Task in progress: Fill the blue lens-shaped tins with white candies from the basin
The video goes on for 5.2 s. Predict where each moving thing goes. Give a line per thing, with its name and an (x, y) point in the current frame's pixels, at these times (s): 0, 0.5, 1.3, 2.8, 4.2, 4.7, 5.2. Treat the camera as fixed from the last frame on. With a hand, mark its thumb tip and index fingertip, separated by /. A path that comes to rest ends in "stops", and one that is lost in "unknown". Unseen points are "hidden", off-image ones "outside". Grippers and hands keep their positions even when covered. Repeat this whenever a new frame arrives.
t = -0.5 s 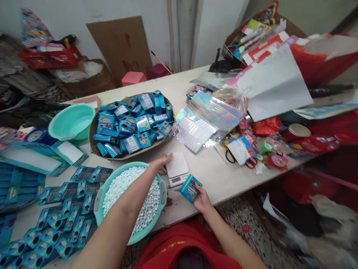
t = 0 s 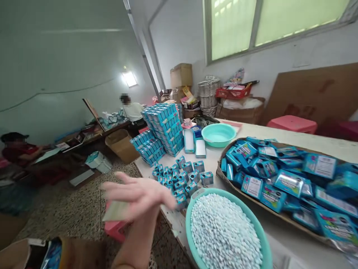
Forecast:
left hand: (179, 167)/(157, 149) (211, 260)/(210, 235) outside/(229, 250) (221, 249)/(218, 224) (222, 266)/(218, 231) (225, 262)/(220, 230) (224, 249)/(221, 225)

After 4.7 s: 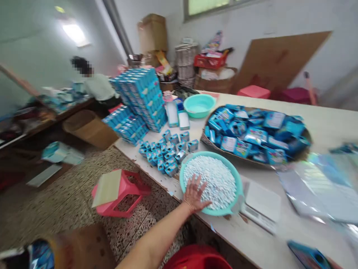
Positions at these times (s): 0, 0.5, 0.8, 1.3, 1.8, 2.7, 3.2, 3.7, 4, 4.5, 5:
blue candy tin: hidden (310, 256) (315, 259) (330, 249) (261, 182) (319, 234) (319, 234) (319, 234) (323, 220) (233, 175) (231, 172)
left hand: (210, 205)/(206, 184) (208, 196)/(207, 180) (212, 191)/(203, 173) (218, 172)/(214, 168) (213, 166)/(214, 168) (215, 169)/(215, 170) (215, 169)/(214, 170) (217, 166)/(215, 168) (207, 156)/(205, 161) (222, 153)/(220, 158) (220, 148)/(221, 156)

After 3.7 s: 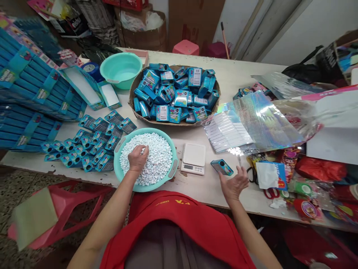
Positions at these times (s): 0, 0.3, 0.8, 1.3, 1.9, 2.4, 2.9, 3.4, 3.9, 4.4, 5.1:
blue candy tin: (222, 167) (221, 161) (156, 153) (154, 152) (154, 153) (171, 149) (167, 151) (157, 153) (156, 149) (155, 149) (157, 154)
left hand: (148, 147)/(147, 149) (130, 141)/(132, 147) (134, 136)/(136, 142) (130, 131)/(136, 140) (128, 131)/(136, 133) (157, 147)/(151, 144) (146, 142)/(147, 147) (131, 136)/(134, 142) (130, 128)/(135, 137) (126, 127)/(134, 135) (126, 126)/(131, 129)
right hand: (221, 171)/(233, 168) (217, 160)/(224, 157) (149, 158)/(154, 150) (146, 156)/(152, 148) (144, 157)/(148, 149) (167, 153)/(171, 145) (163, 154)/(167, 148) (149, 157)/(154, 150) (148, 154)/(153, 147) stops

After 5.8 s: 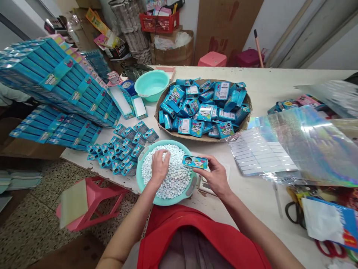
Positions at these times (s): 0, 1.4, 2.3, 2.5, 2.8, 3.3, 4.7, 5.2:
blue candy tin: (195, 162) (177, 166) (221, 173) (221, 173) (221, 173) (221, 173) (186, 165) (86, 131)
left hand: (169, 152)/(169, 152) (151, 145)/(157, 158) unknown
right hand: (193, 168)/(198, 158) (171, 172)/(175, 163) (227, 176)/(235, 168) (243, 180)/(244, 177) (243, 186)/(245, 185) (236, 185)/(240, 184) (175, 172)/(178, 163) (207, 151)/(212, 149)

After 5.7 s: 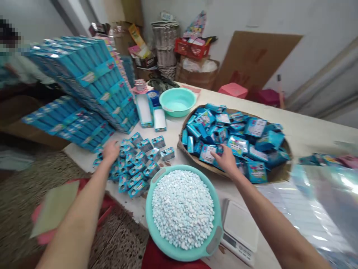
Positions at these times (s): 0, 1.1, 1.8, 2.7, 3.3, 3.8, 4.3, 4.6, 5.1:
blue candy tin: (209, 154) (234, 168) (243, 229) (212, 220) (203, 216) (206, 213) (208, 214) (210, 217) (235, 226)
left hand: (126, 141)/(122, 138) (136, 146)/(136, 143) (197, 199)/(193, 183) (192, 192)/(188, 196) (196, 191)/(193, 198) (198, 188)/(198, 199) (199, 190)/(204, 207) (203, 191)/(204, 198) (200, 189)/(197, 183)
right hand: (212, 152)/(219, 147) (244, 167)/(239, 167) (243, 223)/(239, 218) (207, 229)/(211, 216) (197, 222)/(201, 211) (199, 221)/(203, 209) (202, 223)/(206, 211) (203, 224)/(206, 211) (233, 239)/(235, 220)

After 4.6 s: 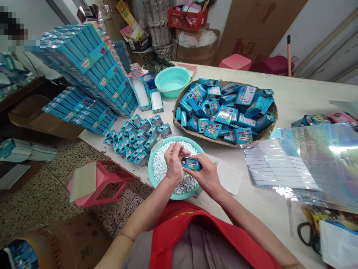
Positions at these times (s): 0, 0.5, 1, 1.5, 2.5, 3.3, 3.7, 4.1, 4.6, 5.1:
blue candy tin: (191, 164) (208, 166) (201, 164) (187, 162) (188, 159) (188, 159) (221, 166) (232, 173) (231, 169) hidden
blue candy tin: (227, 115) (227, 115) (227, 115) (227, 115) (227, 115) (227, 115) (227, 115) (227, 115) (231, 105) (221, 166)
left hand: (180, 140)/(183, 148) (188, 150)/(187, 147) (182, 148)/(180, 152) (173, 140)/(173, 146) (176, 135)/(175, 141) (176, 135)/(174, 141) (181, 141)/(180, 144) (201, 135)/(200, 131) (233, 118)/(224, 99) (214, 165)/(229, 169)
right hand: (183, 165)/(187, 158) (202, 170)/(208, 161) (196, 167)/(201, 160) (182, 164)/(184, 157) (182, 162)/(185, 157) (182, 161)/(185, 155) (214, 168)/(219, 161) (230, 173)/(235, 168) (255, 183)/(263, 179) (228, 167)/(220, 150)

